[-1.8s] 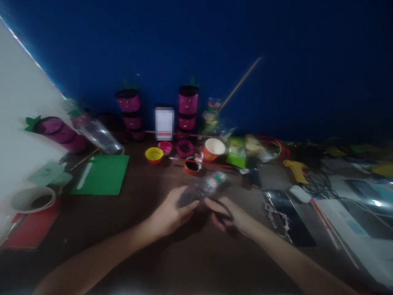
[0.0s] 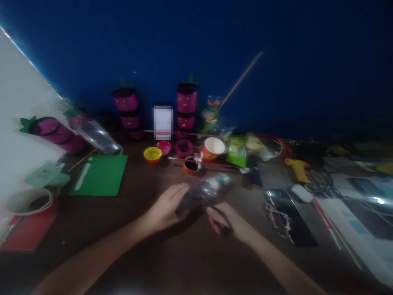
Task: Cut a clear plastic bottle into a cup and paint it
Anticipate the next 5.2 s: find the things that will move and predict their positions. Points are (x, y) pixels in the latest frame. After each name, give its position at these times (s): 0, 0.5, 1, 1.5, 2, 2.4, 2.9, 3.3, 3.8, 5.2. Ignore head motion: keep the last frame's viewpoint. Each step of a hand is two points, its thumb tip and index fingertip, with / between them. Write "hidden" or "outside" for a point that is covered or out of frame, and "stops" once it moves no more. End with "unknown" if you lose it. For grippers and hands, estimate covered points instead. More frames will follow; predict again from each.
left hand: (185, 208)/(191, 187) (185, 207)/(191, 186) (186, 209)/(193, 191) (185, 208)/(191, 190) (184, 205)/(190, 189) (185, 211)/(193, 195) (186, 208)/(191, 193) (186, 212)/(194, 197) (184, 209)/(192, 195) (189, 203)/(191, 183)
right hand: (204, 206)/(214, 226) (205, 207)/(223, 229) (208, 209)/(222, 234) (204, 205)/(223, 228) (204, 211)/(224, 228) (207, 207)/(219, 231) (204, 209)/(223, 231) (205, 205)/(218, 232) (205, 209)/(225, 231) (202, 208)/(213, 227)

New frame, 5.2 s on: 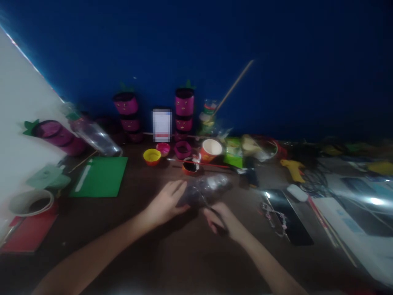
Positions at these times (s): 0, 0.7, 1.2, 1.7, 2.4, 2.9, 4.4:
black-handled scissors: (210, 209) (209, 208) (211, 210) (213, 213) (220, 210) (216, 209) (215, 207)
right hand: (200, 208)/(211, 226) (201, 207)/(211, 225) (203, 209)/(216, 230) (204, 213)/(218, 231) (209, 208)/(229, 232) (207, 203)/(216, 229) (206, 200)/(222, 230)

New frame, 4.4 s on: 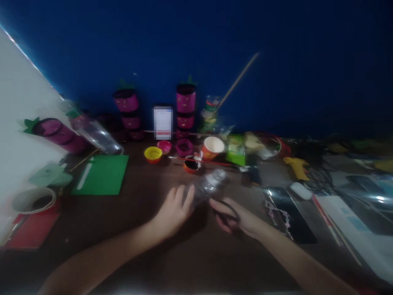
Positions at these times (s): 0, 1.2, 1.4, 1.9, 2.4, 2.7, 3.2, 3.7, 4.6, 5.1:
clear plastic bottle: (201, 189) (197, 173) (195, 179) (195, 179) (204, 206) (192, 192) (190, 189) (191, 189) (194, 194) (194, 190)
black-handled scissors: (217, 206) (240, 188) (238, 186) (233, 187) (230, 184) (233, 179) (217, 215) (218, 221) (211, 214) (203, 204)
left hand: (192, 205)/(194, 188) (179, 184)/(183, 174) (176, 180)/(190, 182) (188, 201)/(190, 185) (186, 213)/(189, 177) (183, 207)/(181, 183) (183, 201)/(180, 179) (183, 199)/(182, 180) (188, 204)/(184, 184) (187, 199)/(185, 183)
right hand: (208, 198)/(225, 229) (225, 188)/(224, 186) (218, 182)/(218, 174) (205, 197)/(210, 182) (219, 208)/(216, 190) (216, 180)/(221, 177) (214, 213)/(215, 233) (213, 216)/(217, 237) (202, 209)/(209, 232) (195, 202)/(204, 217)

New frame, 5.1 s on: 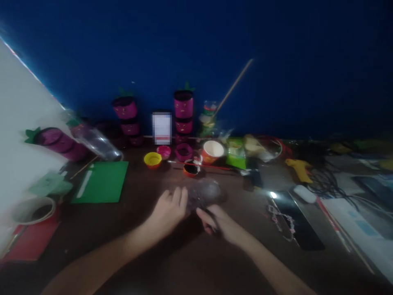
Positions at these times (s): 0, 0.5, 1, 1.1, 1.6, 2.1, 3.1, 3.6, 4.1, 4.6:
left hand: (187, 206)/(185, 189) (184, 202)/(184, 189) (186, 204)/(184, 189) (186, 204)/(184, 190) (178, 201)/(186, 190) (180, 204)/(189, 192) (186, 205)/(180, 187) stops
right hand: (196, 209)/(205, 225) (194, 208)/(208, 224) (196, 209)/(208, 226) (196, 210)/(210, 227) (199, 214)/(215, 233) (196, 206)/(210, 225) (196, 211)/(209, 231) (198, 211)/(207, 232) (199, 212)/(213, 233) (198, 211)/(212, 232)

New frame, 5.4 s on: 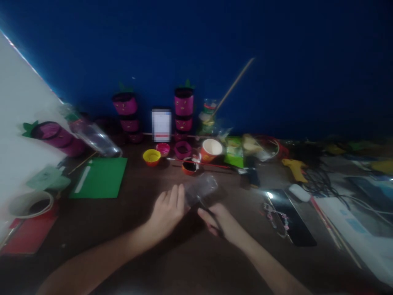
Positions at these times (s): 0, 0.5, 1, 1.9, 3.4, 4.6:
clear plastic bottle: (192, 193) (192, 194) (192, 189) (191, 190) (191, 191) (188, 185)
left hand: (186, 203)/(183, 187) (185, 203)/(186, 187) (184, 201)/(180, 181) (179, 197)/(180, 183) (185, 209)/(175, 194) (182, 200)/(172, 183)
right hand: (197, 208)/(211, 228) (198, 206)/(210, 229) (196, 213)/(211, 227) (195, 211)/(212, 226) (195, 223)/(214, 227) (196, 221)/(213, 225)

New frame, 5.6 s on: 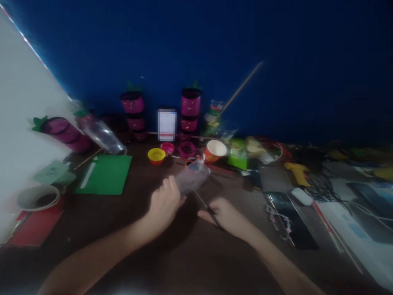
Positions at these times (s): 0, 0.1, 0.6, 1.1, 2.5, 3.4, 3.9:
clear plastic bottle: (187, 181) (190, 181) (189, 182) (191, 180) (189, 185) (196, 189) (195, 188)
black-handled scissors: (208, 210) (210, 210) (209, 208) (216, 206) (212, 208) (215, 211) (216, 209)
left hand: (181, 195)/(171, 179) (182, 196)/(173, 180) (182, 197)/(173, 183) (191, 197)/(180, 181) (187, 201)/(176, 193) (191, 207)/(181, 198) (192, 209)/(181, 196)
right hand: (196, 213)/(213, 222) (199, 216)/(217, 223) (197, 214)/(217, 219) (204, 212)/(219, 219) (201, 213)/(217, 219) (205, 221)/(221, 221) (205, 220)/(221, 218)

